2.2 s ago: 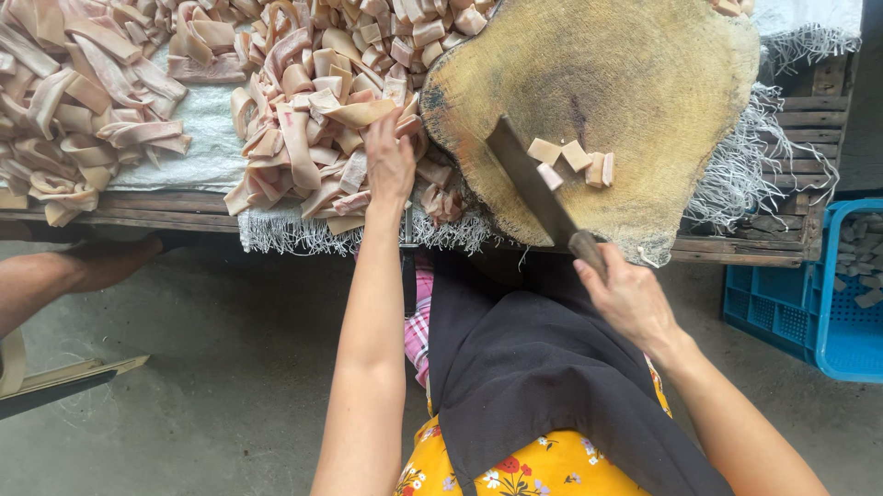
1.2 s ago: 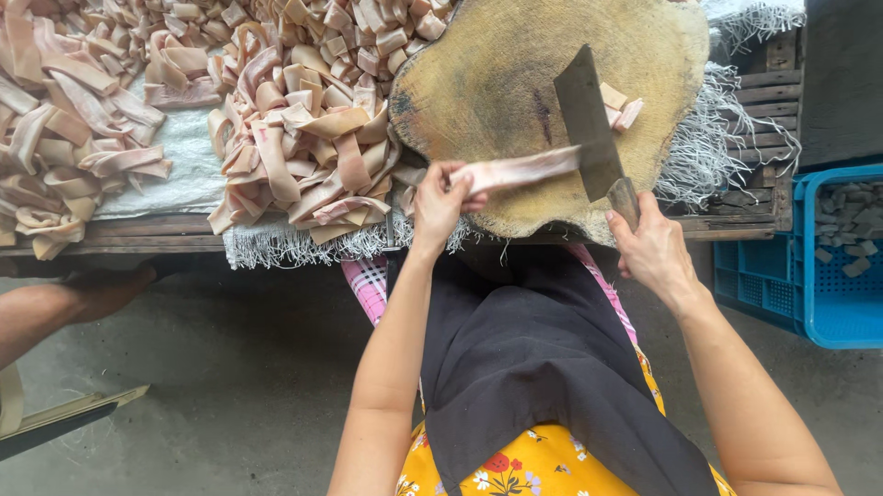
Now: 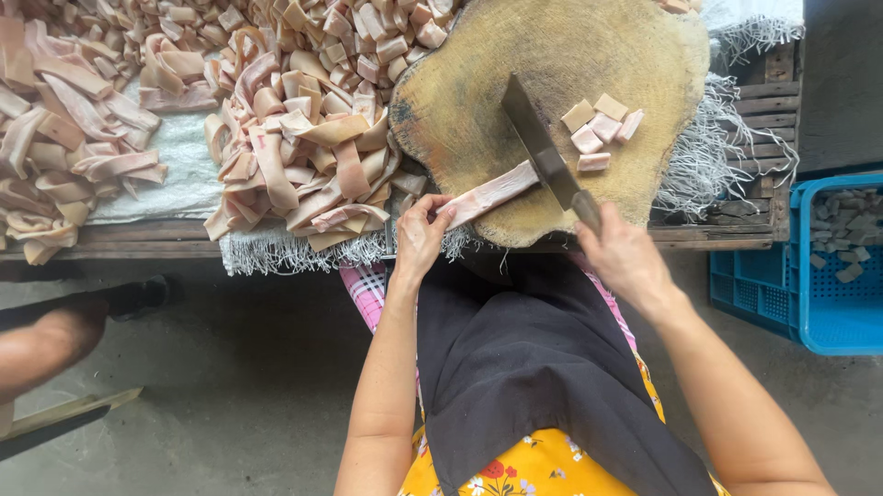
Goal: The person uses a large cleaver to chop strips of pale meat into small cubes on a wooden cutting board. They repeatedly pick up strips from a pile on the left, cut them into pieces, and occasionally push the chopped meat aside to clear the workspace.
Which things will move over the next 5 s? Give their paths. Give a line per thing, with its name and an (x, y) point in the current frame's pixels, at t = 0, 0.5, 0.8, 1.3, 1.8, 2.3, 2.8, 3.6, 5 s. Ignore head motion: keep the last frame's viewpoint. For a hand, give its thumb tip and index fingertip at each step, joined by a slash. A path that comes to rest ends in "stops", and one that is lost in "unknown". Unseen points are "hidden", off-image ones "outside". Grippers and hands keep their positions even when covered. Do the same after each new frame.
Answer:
large steel cleaver: (546, 153) (535, 148) (585, 96) (566, 104) (544, 122) (526, 164) (594, 124) (560, 90) (577, 141)
long pale meat strip: (488, 194) (498, 185) (499, 184) (501, 186) (503, 187) (504, 197) (510, 188) (507, 191) hidden
pale meat strip: (350, 168) (350, 168) (350, 168) (350, 168) (350, 168) (350, 168) (350, 168) (350, 168) (319, 157)
left hand: (452, 207)/(448, 197) (464, 200)/(461, 190) (469, 198)/(466, 188) (478, 195)/(475, 183) (485, 191)/(483, 180) (485, 192)/(484, 184) (497, 190)/(493, 182) (487, 189)/(482, 176) (328, 164)/(324, 159)
right hand: (578, 218)/(600, 206) (567, 221)/(591, 208) (605, 202)/(622, 191) (595, 208)/(614, 197) (582, 220)/(601, 204) (566, 235)/(582, 236) (613, 214)/(621, 216) (576, 222)/(597, 204) (595, 214)/(617, 215)

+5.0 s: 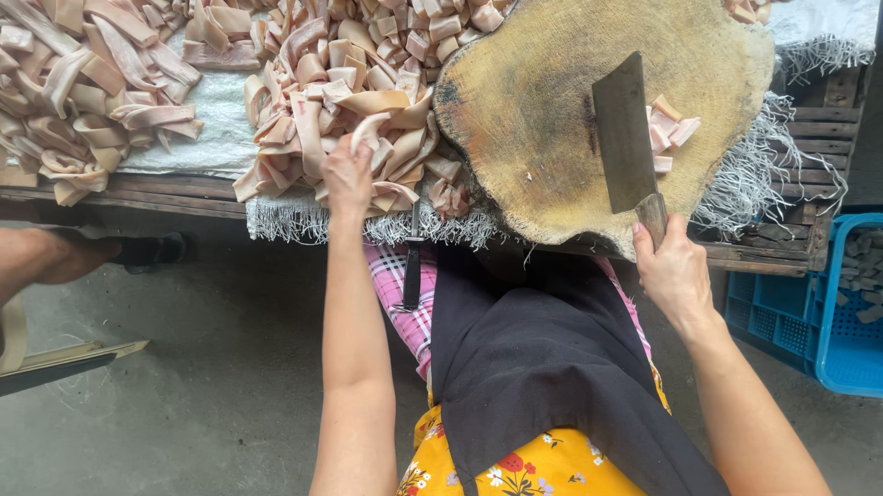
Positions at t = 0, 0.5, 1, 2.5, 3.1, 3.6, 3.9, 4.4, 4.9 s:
large steel cleaver: (628, 149) (623, 149) (596, 106) (626, 105) (586, 168) (567, 147) (564, 148) (533, 194) (620, 159)
pale meat strip: (366, 134) (547, 183) (543, 185) (542, 188) (538, 196) (552, 190) (539, 192) hidden hidden
small heap of meat cubes: (668, 131) (668, 140) (668, 140) (668, 140) (668, 140) (668, 140) (668, 140) (668, 140) (653, 143)
left hand: (369, 142)/(365, 137) (519, 189)/(515, 176) (503, 194)/(495, 183) (525, 189)/(523, 176) (519, 203)/(533, 172) (540, 200)/(529, 167) (536, 198)/(531, 177) (330, 179)/(311, 169) (322, 137)/(326, 132)
right hand: (636, 225)/(657, 229) (631, 227)/(648, 222) (613, 218)/(635, 205) (630, 225)/(650, 209) (607, 242)/(626, 233) (592, 241)/(613, 224) (589, 230)/(603, 230) (574, 263)/(588, 249) (633, 232)/(658, 232)

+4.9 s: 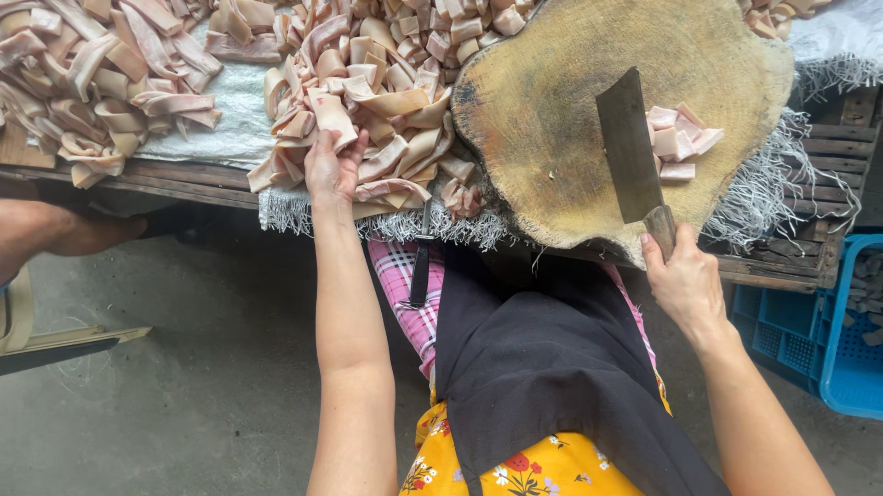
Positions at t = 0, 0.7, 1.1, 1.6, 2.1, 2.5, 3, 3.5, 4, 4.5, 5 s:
large steel cleaver: (633, 161) (632, 157) (630, 114) (613, 152) (588, 166) (626, 111) (702, 90) (628, 132) (595, 166) (569, 171) (609, 147)
pale meat strip with red mark: (333, 121) (552, 186) (531, 199) (524, 205) (528, 206) (545, 203) (558, 189) (553, 192) (547, 196) (546, 193) (560, 181)
small heap of meat cubes: (677, 141) (754, 151) stops
left hand: (336, 131)/(340, 127) (485, 215)/(516, 195) (481, 212)/(479, 193) (480, 209)/(478, 200) (492, 209)/(490, 204) (511, 202)/(508, 197) (530, 193)/(525, 186) (530, 192)/(529, 181) (533, 191)/(530, 185) (534, 187)/(530, 181) (556, 198)/(550, 165)
right hand: (644, 235)/(669, 236) (643, 234)/(665, 231) (649, 226)/(669, 215) (641, 232)/(653, 233) (618, 239)/(638, 227) (630, 232)/(656, 221) (686, 196)/(705, 191) (645, 221)/(664, 217) (617, 241)/(637, 231) (598, 246)/(619, 235) (628, 230)/(646, 222)

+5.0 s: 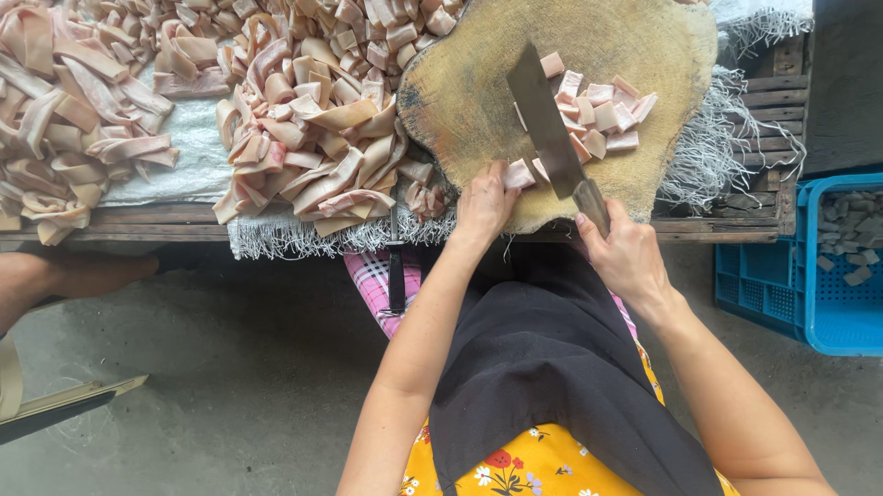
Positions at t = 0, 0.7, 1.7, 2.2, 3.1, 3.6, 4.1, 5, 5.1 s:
large steel cleaver: (552, 136) (542, 114) (590, 148) (592, 145) (587, 138) (538, 106) (562, 88) (542, 121) (558, 90)
long whitish meat strip: (328, 182) (328, 182) (328, 182) (328, 176) (520, 171) (493, 181) (489, 182) (489, 190) (498, 185)
left hand: (515, 191)/(505, 160) (499, 200)/(481, 163) (311, 183)/(305, 176) (332, 161)/(342, 162) (489, 209)/(475, 197) (446, 201)/(439, 190) (453, 201)/(448, 190) (473, 200)/(467, 191) (480, 197)/(474, 189)
right hand: (580, 215)/(599, 205) (570, 211)/(585, 203) (612, 222)/(637, 212) (612, 218)/(637, 207) (608, 212)/(630, 206) (571, 203)/(591, 187) (569, 198)/(591, 187) (574, 203)/(594, 194) (582, 197)/(602, 185)

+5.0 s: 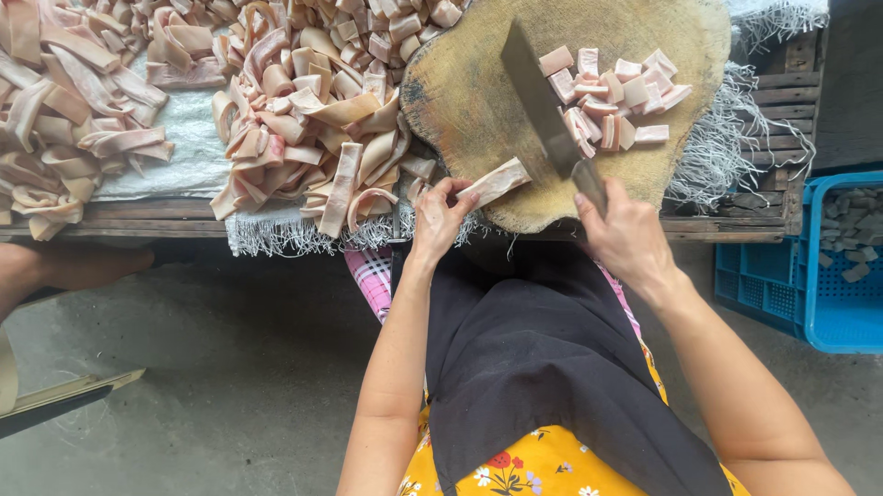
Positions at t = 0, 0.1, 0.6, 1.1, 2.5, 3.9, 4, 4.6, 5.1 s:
large steel cleaver: (548, 114) (564, 83) (547, 102) (538, 131) (584, 147) (567, 112) (582, 77) (570, 76) (541, 85)
straight pale meat strip: (341, 189) (341, 189) (341, 189) (341, 189) (332, 182) (488, 183) (497, 177) stops
small heap of meat cubes: (618, 96) (618, 96) (618, 96) (618, 96) (609, 112) (616, 90) stops
left hand: (476, 195)/(470, 186) (483, 192)/(477, 184) (489, 188)/(484, 178) (493, 182)/(490, 171) (341, 201)/(334, 197) (453, 195)/(451, 189) (460, 192)/(459, 187) (474, 182)/(473, 179) (480, 180)/(477, 179)
right hand: (579, 198)/(599, 189) (588, 192)/(608, 180) (579, 197)/(599, 184) (573, 212)/(593, 202) (611, 222)/(633, 219) (595, 193)/(611, 191) (599, 186)/(615, 183) (584, 186)/(603, 176) (572, 187)/(591, 175)

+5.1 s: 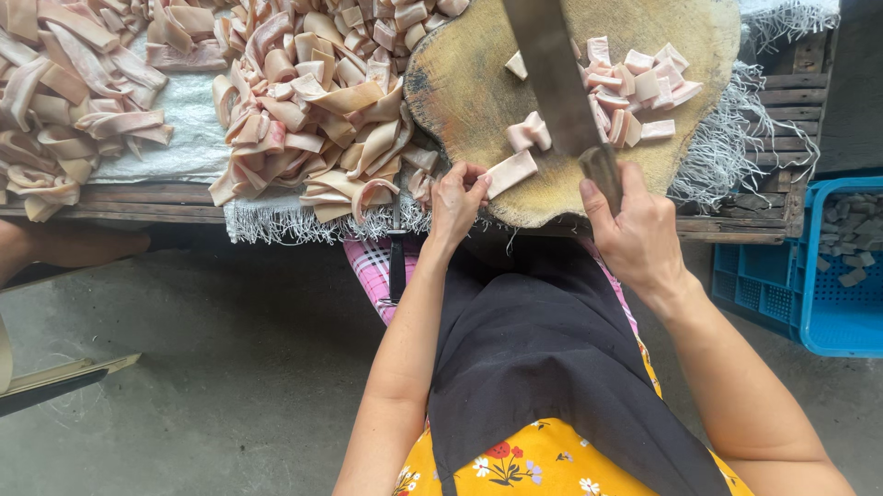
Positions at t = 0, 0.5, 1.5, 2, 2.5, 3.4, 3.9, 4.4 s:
large steel cleaver: (556, 83) (550, 103) (506, 177) (581, 139) (584, 82) (527, 141) (508, 153) (513, 151)
thin curved pink meat strip: (371, 186) (371, 186) (373, 187) (422, 161) (521, 168) (507, 178) (500, 182) (488, 163)
left hand: (487, 177)/(484, 175) (487, 176)/(486, 170) (370, 204)/(356, 200) (414, 167)/(424, 166) (484, 190)/(477, 185) (491, 186)/(481, 181) (492, 182)/(487, 178) (376, 161)/(367, 149)
right hand: (583, 189)/(602, 177) (580, 198)/(597, 191) (551, 238)/(567, 226) (605, 207)/(625, 207) (609, 192)/(627, 183) (562, 206)/(584, 200) (543, 220)/(566, 211) (561, 238)/(574, 221)

